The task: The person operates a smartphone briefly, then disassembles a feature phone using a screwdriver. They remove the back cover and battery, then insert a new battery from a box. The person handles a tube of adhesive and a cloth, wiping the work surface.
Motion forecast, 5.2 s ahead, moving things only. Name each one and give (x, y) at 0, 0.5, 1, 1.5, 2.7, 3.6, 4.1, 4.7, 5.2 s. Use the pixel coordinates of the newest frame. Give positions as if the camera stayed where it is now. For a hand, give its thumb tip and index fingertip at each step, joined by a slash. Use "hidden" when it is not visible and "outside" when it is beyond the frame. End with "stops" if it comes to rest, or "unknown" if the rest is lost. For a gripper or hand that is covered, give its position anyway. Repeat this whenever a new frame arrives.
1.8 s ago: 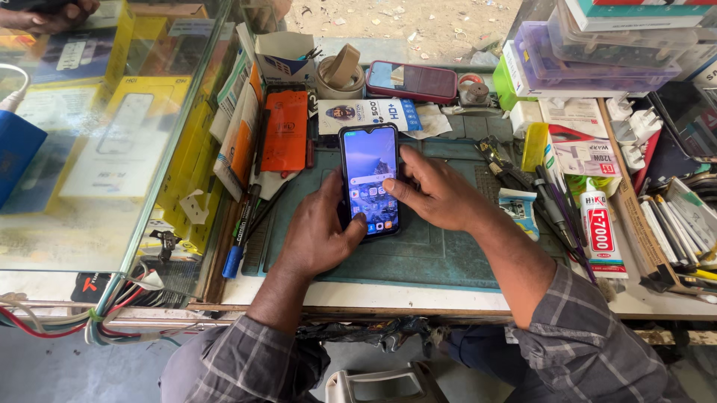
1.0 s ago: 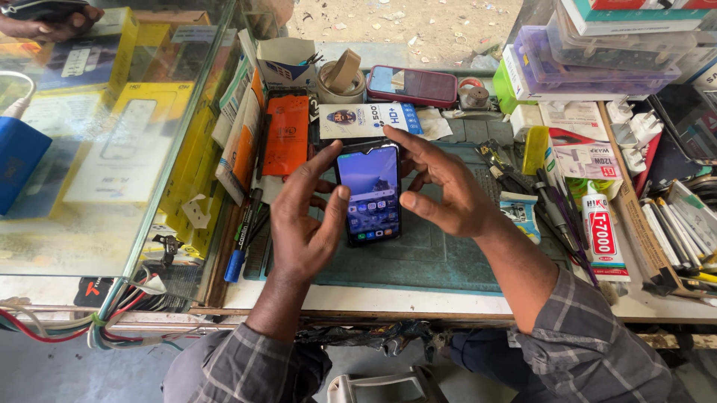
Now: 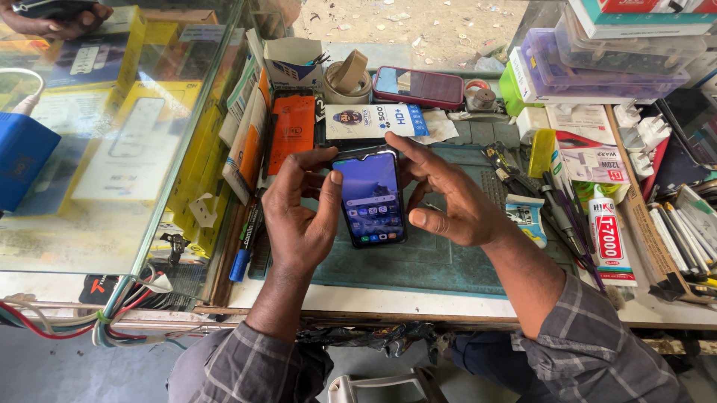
black touchscreen smartphone: (370, 197) (366, 196) (371, 188) (371, 185) (374, 186) (421, 85) (386, 109) (379, 118) (380, 122)
left hand: (335, 171)/(333, 156) (330, 169)/(323, 162) (356, 197)/(333, 138) (354, 200)/(329, 133) (363, 208)/(328, 138) (369, 211)/(370, 174) (369, 214)/(373, 195) (370, 217)/(373, 202) (371, 219)/(374, 205)
right hand: (411, 219)/(392, 135) (408, 223)/(391, 139) (379, 235)/(404, 122) (377, 228)/(404, 118) (370, 230)/(404, 121) (426, 126)/(442, 58) (412, 139)/(376, 87) (401, 147)/(375, 96) (287, 95)/(264, 71)

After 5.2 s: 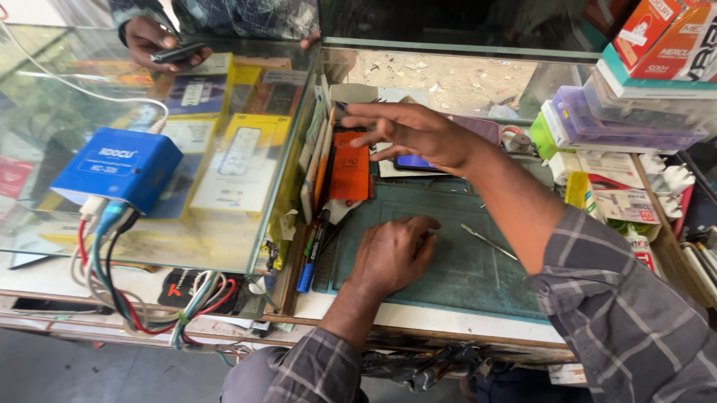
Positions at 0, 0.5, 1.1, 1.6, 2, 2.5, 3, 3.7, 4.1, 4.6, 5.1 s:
keypad feature phone: (177, 53) (177, 53) (177, 53) (319, 84) (464, 186) (387, 216) (387, 227) (391, 233) (393, 232) (389, 234) (401, 235)
thin metal screwdriver: (488, 242) (488, 242) (488, 242) (488, 242) (488, 242) (488, 242) (482, 258) (446, 269) (447, 267) (437, 260) (446, 264)
left hand: (431, 239)/(433, 227) (430, 242)/(434, 229) (431, 244)/(422, 237) (419, 225)/(415, 218) (390, 198)/(424, 202) (380, 200)/(416, 207) (395, 217)/(390, 197) (402, 227)/(385, 203) (416, 235)/(384, 201) (418, 241)/(382, 212) (429, 246)/(385, 215)
right hand: (387, 130)/(353, 111) (309, 126)/(278, 119) (286, 115)/(300, 55) (312, 111)/(305, 82) (441, 191)/(441, 182) (498, 235)/(500, 216) (478, 265)/(483, 257) (451, 286)/(445, 260) (453, 285)/(449, 259) (447, 281)/(445, 261) (451, 279)/(448, 256)

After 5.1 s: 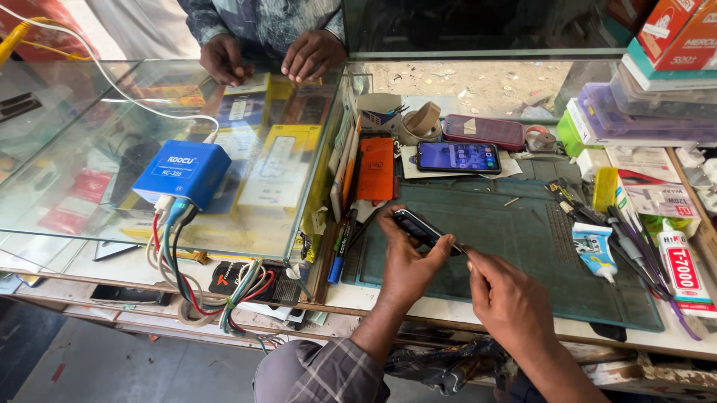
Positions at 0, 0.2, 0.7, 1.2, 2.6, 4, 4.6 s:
teal and white battery box: hidden hidden (154, 54) (154, 54) (154, 54) (216, 82) (237, 108)
left hand: (449, 237)/(408, 209) (448, 237)/(408, 209) (454, 238)/(412, 211) (447, 244)/(417, 207) (412, 216)/(442, 207) (444, 245)/(434, 219) (447, 252)/(435, 221)
right hand: (472, 267)/(468, 245) (469, 269)/(466, 252) (472, 266)/(467, 242) (479, 257)/(474, 238) (442, 247)/(447, 236) (244, 85)/(242, 60) (250, 124)/(249, 94)

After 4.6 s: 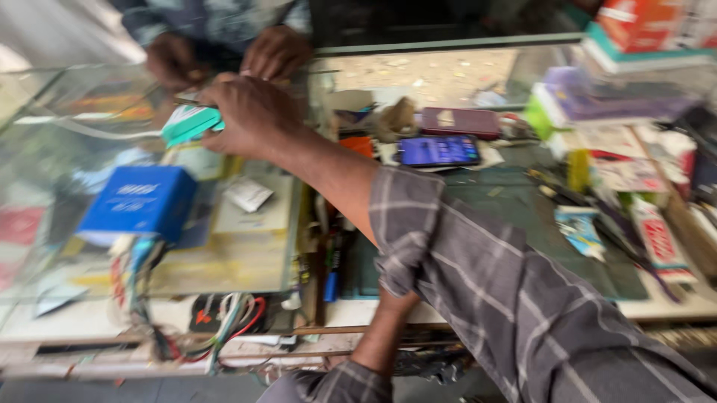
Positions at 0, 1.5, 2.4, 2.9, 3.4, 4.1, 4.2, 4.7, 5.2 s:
teal and white battery box: (190, 123) (526, 312) (465, 258) (475, 311) (447, 401) outside outside outside outside
left hand: (439, 251)/(423, 220) (483, 322)/(494, 257) (463, 286)/(424, 227) (474, 343)/(485, 295) outside/(441, 359) outside outside outside outside/(441, 379)
right hand: (208, 139)/(201, 104) (533, 304)/(518, 290) (517, 246)/(519, 234) (498, 315)/(485, 298) (469, 392)/(448, 362) outside outside outside (464, 365)/(433, 350)

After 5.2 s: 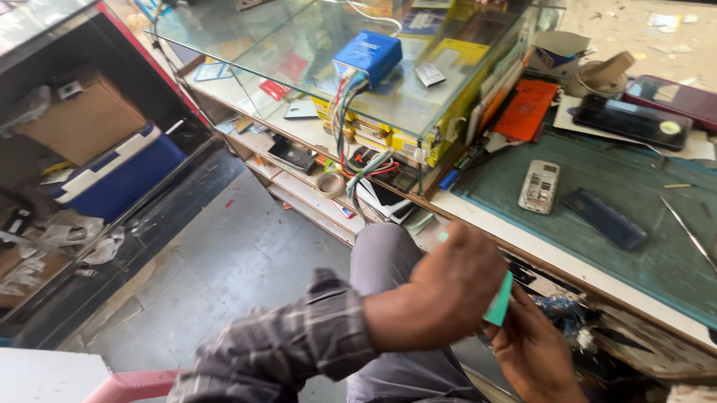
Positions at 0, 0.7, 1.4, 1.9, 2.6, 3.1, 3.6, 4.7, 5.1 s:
keypad feature phone: (539, 186) (539, 186) (539, 186) (539, 186) (539, 186) (548, 190) (531, 208) (569, 259) (564, 257)
teal phone battery: hidden (523, 297) (522, 298) (539, 287) (535, 290) (580, 311) (606, 303) (561, 262) (554, 262)
teal and white battery box: (496, 298) (470, 187) (401, 96) stops
left hand: (478, 304)/(486, 262) (457, 231)/(466, 132) (403, 118)/(392, 81) (467, 234)/(475, 198) (530, 305)/(537, 263) (554, 213)/(531, 166) (540, 237)/(538, 210) (568, 299)/(585, 246) (553, 281)/(575, 245)
right hand: (516, 300)/(497, 278) (537, 295)/(530, 271) (529, 308)/(534, 272) (548, 301)/(549, 267) (548, 301)/(543, 283) (602, 313)/(594, 301) (613, 312)/(602, 297) (558, 272)/(573, 246) (555, 280)/(572, 243)

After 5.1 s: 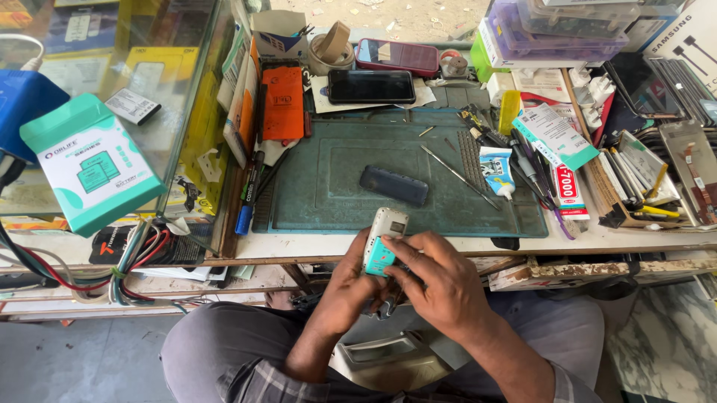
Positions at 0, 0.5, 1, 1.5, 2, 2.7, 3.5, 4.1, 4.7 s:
keypad feature phone: (384, 240) (383, 251) (396, 254) (391, 247) (347, 193) (334, 175) (336, 184) stops
left hand: (388, 275)/(387, 226) (382, 259)/(395, 244) (391, 264)/(404, 247) (377, 251)/(399, 248) (360, 209)/(352, 187) (345, 195)/(334, 166) (346, 202)/(333, 171) (348, 202)/(335, 171) (349, 203)/(339, 173)
right hand: (389, 275)/(385, 237) (403, 265)/(413, 223) (398, 263)/(398, 247) (401, 259)/(392, 240) (401, 218)/(397, 207) (410, 189)/(410, 182) (409, 193)/(412, 185) stops

